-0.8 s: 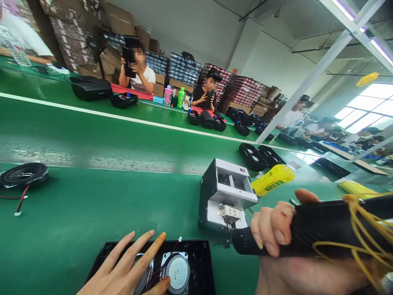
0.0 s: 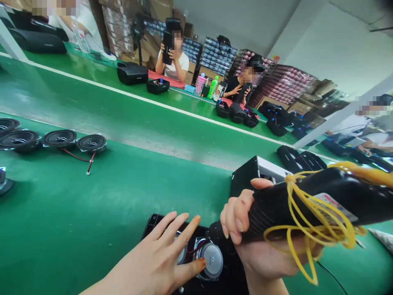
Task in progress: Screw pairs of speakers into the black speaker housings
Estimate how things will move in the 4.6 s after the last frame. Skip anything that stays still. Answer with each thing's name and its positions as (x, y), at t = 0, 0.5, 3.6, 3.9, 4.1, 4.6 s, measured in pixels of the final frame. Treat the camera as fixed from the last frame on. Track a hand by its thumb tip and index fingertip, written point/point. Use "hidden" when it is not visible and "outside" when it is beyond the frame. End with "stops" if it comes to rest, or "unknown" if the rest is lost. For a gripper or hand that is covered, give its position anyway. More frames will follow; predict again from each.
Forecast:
black electric screwdriver with yellow bands: (298, 206) (272, 201) outside hidden hidden (277, 195)
left hand: (184, 277)/(210, 258) (183, 288)/(210, 259) unknown
right hand: (323, 234)/(259, 185) (300, 222)/(240, 182) outside/(383, 204) unknown

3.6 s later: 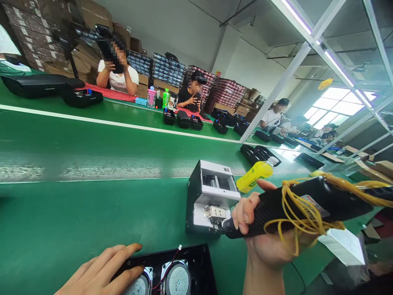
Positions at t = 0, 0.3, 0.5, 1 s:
black electric screwdriver with yellow bands: (295, 206) (296, 226) (252, 217) (180, 205)
right hand: (322, 226)/(260, 183) (362, 231)/(285, 187) (300, 223)/(228, 187) (195, 220)/(153, 201)

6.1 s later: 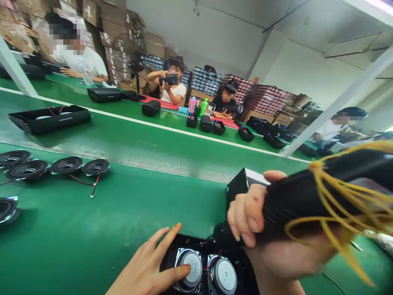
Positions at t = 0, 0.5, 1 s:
black electric screwdriver with yellow bands: (307, 201) (209, 202) (206, 201)
left hand: (163, 266)/(187, 265) (168, 273)/(191, 267) (173, 278)/(192, 266)
right hand: (366, 218)/(270, 179) (231, 214)/(190, 193) (224, 212)/(185, 193)

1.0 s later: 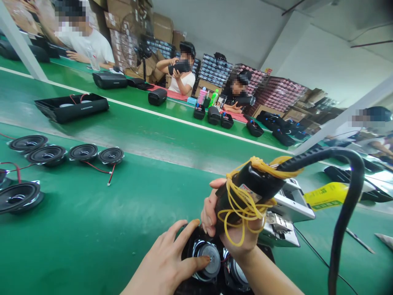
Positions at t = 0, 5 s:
black electric screwdriver with yellow bands: (241, 198) outside
left hand: (188, 266)/(208, 257) outside/(240, 270)
right hand: (264, 211)/(214, 188) outside/(343, 293)

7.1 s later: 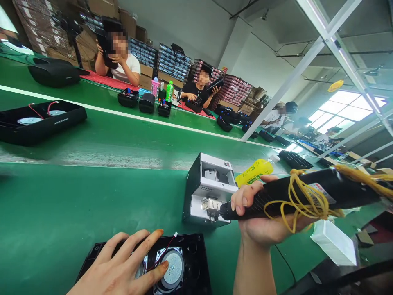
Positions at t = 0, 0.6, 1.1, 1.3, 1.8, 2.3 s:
black electric screwdriver with yellow bands: (298, 195) (300, 234) (234, 275) (217, 276) (212, 276) (204, 290)
left hand: (136, 270)/(163, 262) outside/(164, 263) outside/(166, 272) outside/(166, 274) stops
right hand: (329, 217)/(262, 181) (369, 256)/(299, 200) (212, 260)/outside (191, 255)/outside (189, 258)/outside (199, 263)/outside

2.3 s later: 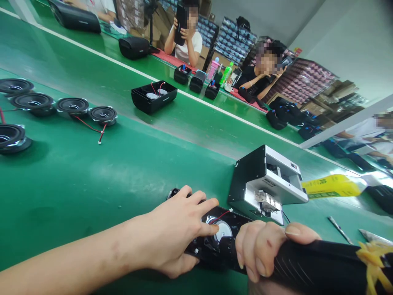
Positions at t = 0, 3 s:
black electric screwdriver with yellow bands: (310, 265) (346, 266)
left hand: (198, 263)/(217, 234) (170, 246)/(201, 227)
right hand: (295, 241)/(281, 265) (297, 225)/(279, 241)

